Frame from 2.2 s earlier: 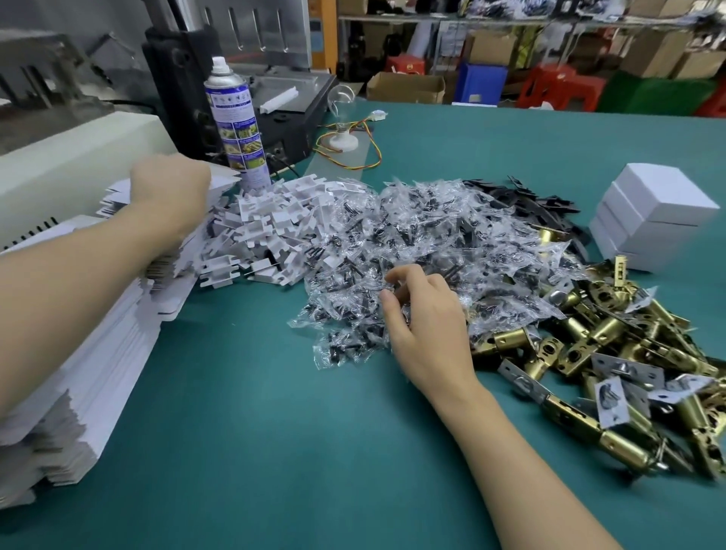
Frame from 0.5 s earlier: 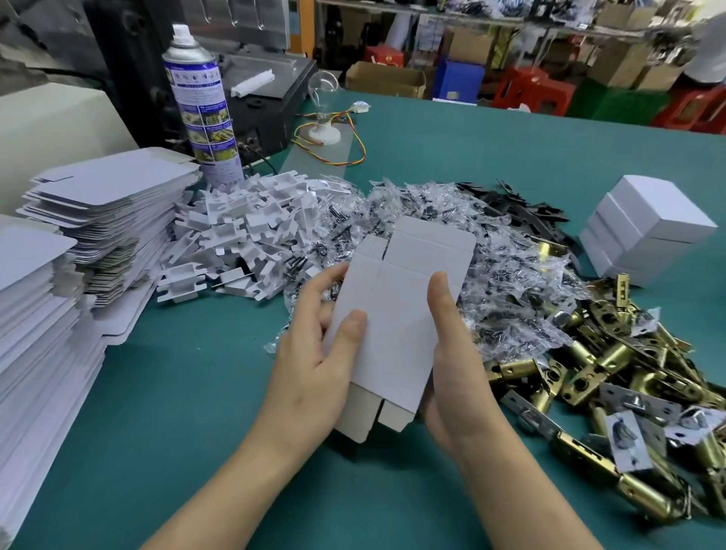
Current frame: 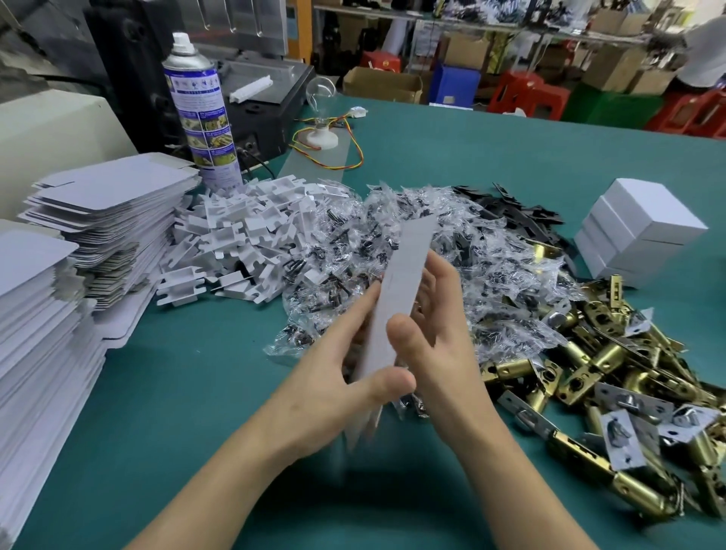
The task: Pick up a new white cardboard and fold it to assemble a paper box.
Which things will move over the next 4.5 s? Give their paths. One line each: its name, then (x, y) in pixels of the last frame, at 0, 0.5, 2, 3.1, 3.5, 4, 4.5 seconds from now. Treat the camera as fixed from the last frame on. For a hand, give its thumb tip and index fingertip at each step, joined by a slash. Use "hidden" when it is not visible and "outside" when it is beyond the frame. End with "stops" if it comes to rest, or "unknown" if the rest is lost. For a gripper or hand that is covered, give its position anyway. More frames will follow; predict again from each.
white cardboard box: (391, 318) (366, 330) (381, 311) (381, 326) (383, 318) (371, 317) (379, 331)
left hand: (416, 374)/(389, 281) (361, 353)/(385, 325) (408, 360)/(381, 288) (343, 298)/(365, 276) (365, 298)/(381, 287) (344, 290)/(335, 255) (369, 315)/(348, 243)
right hand: (393, 314)/(401, 243) (371, 305)/(404, 240) (365, 316)/(394, 272) (396, 292)/(379, 274) (392, 307)/(403, 252) (403, 289)/(420, 232) (397, 294)/(417, 239)

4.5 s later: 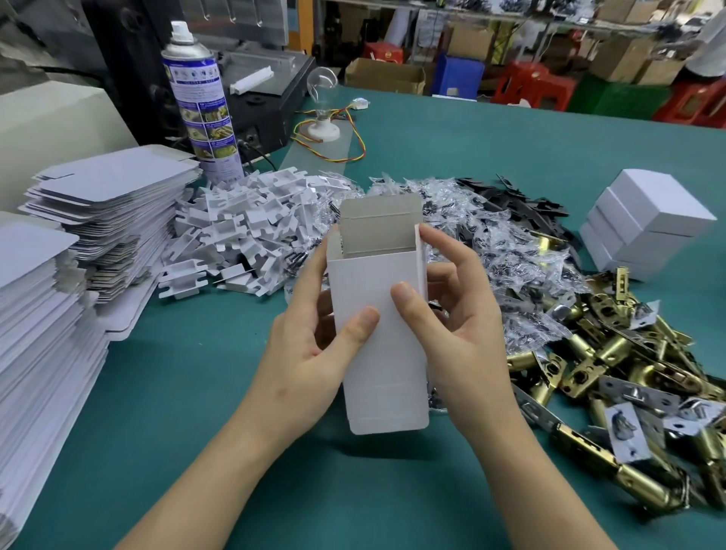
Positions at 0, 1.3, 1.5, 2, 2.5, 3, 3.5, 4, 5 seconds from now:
white cardboard box: (381, 323) (383, 381) (372, 386) (366, 385) (366, 384) (366, 385) (366, 386) (368, 387) (367, 394)
left hand: (371, 307)/(350, 234) (365, 308)/(378, 283) (365, 307)/(375, 280) (362, 308)/(374, 296) (362, 308)/(371, 300) (356, 307)/(362, 265) (361, 308)/(371, 274) (370, 314)/(380, 273) (370, 320)/(385, 289)
right hand: (400, 285)/(420, 230) (450, 260)/(418, 240) (426, 275)/(411, 252) (405, 315)/(390, 264) (416, 293)/(383, 263) (411, 290)/(376, 283) (408, 301)/(381, 282) (405, 288)/(388, 291) (398, 310)/(390, 309)

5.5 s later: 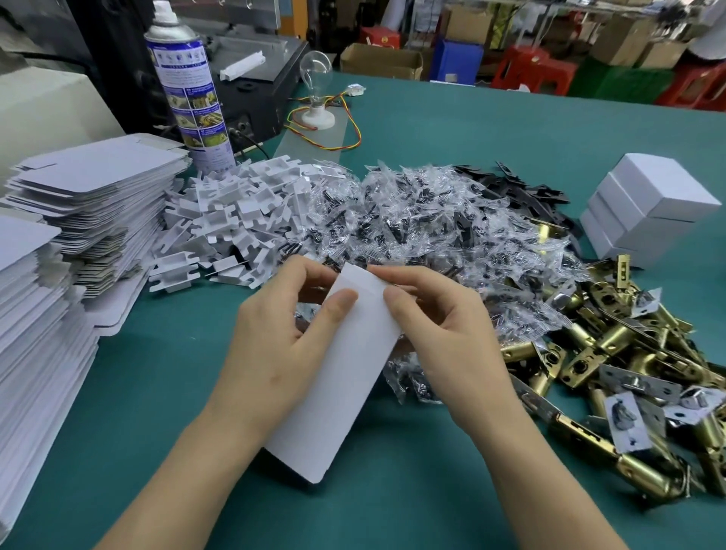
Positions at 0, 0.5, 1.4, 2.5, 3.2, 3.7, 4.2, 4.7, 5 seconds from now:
white cardboard box: (340, 365) (356, 312) (350, 325) (352, 325) (364, 373) (366, 391) (407, 361) (355, 300) (374, 325)
left hand: (349, 291)/(342, 285) (394, 341)/(342, 247) (389, 338)/(368, 262) (391, 342)/(368, 250) (352, 294)/(354, 272) (340, 289)/(361, 286) (367, 311)/(376, 261) (374, 344)/(375, 308) (388, 378)/(394, 321)
right hand: (392, 290)/(369, 277) (394, 281)/(380, 249) (396, 281)/(381, 281) (385, 288)/(370, 258) (392, 285)/(389, 273) (382, 294)/(373, 295) (414, 281)/(404, 295) (398, 295)/(393, 297) (451, 284)/(454, 290)

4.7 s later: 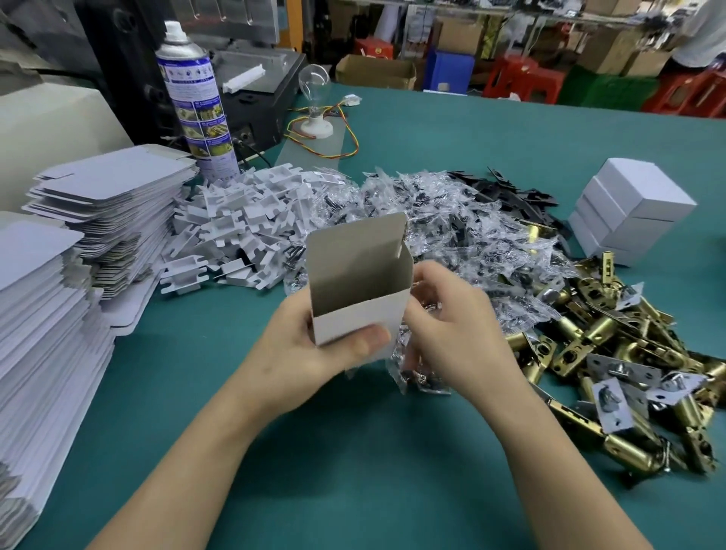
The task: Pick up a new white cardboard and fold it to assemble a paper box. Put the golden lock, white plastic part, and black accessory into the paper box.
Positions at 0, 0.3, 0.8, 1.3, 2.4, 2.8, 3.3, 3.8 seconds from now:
white cardboard box: (358, 295) (377, 318) (404, 349) (414, 367) (409, 374) (402, 365) (391, 361) (394, 364)
golden lock latch: (515, 341) (515, 341) (515, 341) (515, 341) (515, 341) (468, 360) (554, 263) (418, 305)
golden lock latch with silver faceplate: (538, 362) (538, 362) (521, 389) (528, 388) (484, 437) (479, 445) stops
left hand: (378, 334)/(378, 302) (391, 365)/(395, 315) (413, 396)/(419, 341) (428, 414)/(440, 360) (418, 426)/(431, 369) (424, 409)/(439, 341) (416, 389)/(430, 342) (415, 402)/(424, 349)
right hand: (398, 290)/(394, 292) (447, 278)/(450, 284) (501, 363)/(515, 356) (516, 379)/(525, 378) (501, 406)/(503, 377) (485, 366)/(476, 373) (559, 247)/(567, 208) (434, 293)/(442, 253)

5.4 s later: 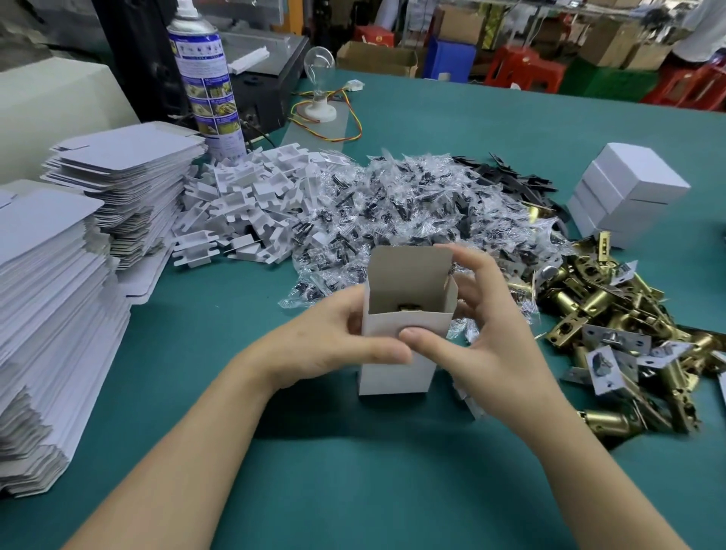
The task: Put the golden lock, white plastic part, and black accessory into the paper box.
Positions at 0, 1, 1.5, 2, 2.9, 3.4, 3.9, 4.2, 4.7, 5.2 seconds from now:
black strike plate: hidden hidden hidden hidden hidden (523, 191) (463, 212) (463, 219) (496, 173) (417, 236)
left hand: (415, 344)/(427, 302) (272, 172)/(264, 169) unknown
right hand: (403, 337)/(436, 252) (403, 336)/(413, 274) (403, 339)/(414, 276) (405, 343)/(417, 280) (535, 188)/(545, 201) (526, 193)/(523, 194) (450, 193)/(455, 198) (456, 214)/(460, 206) (495, 142)/(488, 141) (470, 251)/(427, 225)

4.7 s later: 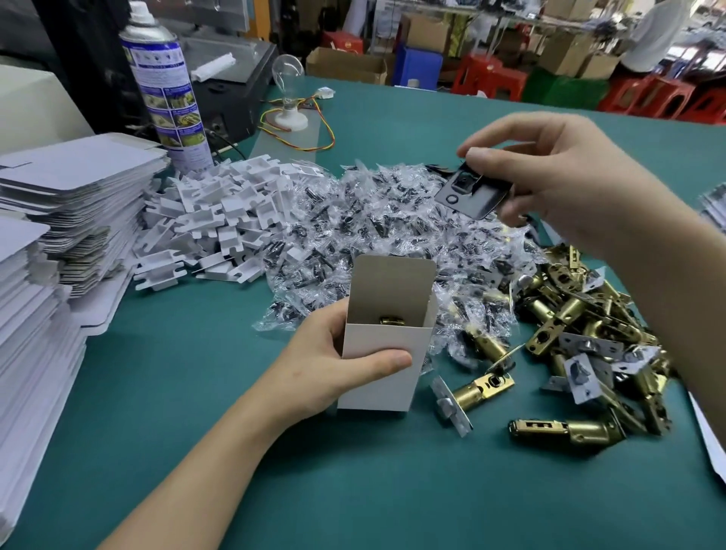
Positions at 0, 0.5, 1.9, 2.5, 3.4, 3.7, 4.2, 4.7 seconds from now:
white cardboard box: (387, 337) (385, 342) (380, 350) (381, 352) (389, 338) (384, 344) (385, 349) (382, 335)
black strike plate: (473, 191) (397, 256) (358, 313) hidden hidden hidden hidden hidden
small clear bag of screws: hidden hidden hidden hidden (417, 198) (399, 301) (373, 322) hidden
left hand: (411, 355)/(404, 323) (407, 355)/(403, 328) (407, 357)/(398, 332) (408, 361)/(398, 336) (409, 357)/(399, 326) (406, 361)/(396, 334) (407, 360)/(392, 335) (381, 325)/(365, 269)
right hand: (471, 160)/(464, 158) (450, 271)/(407, 247) (355, 299)/(357, 310) (365, 282)/(348, 296) (421, 188)/(423, 199) (380, 279)/(383, 288) (387, 314)/(360, 293) (451, 289)/(456, 253)

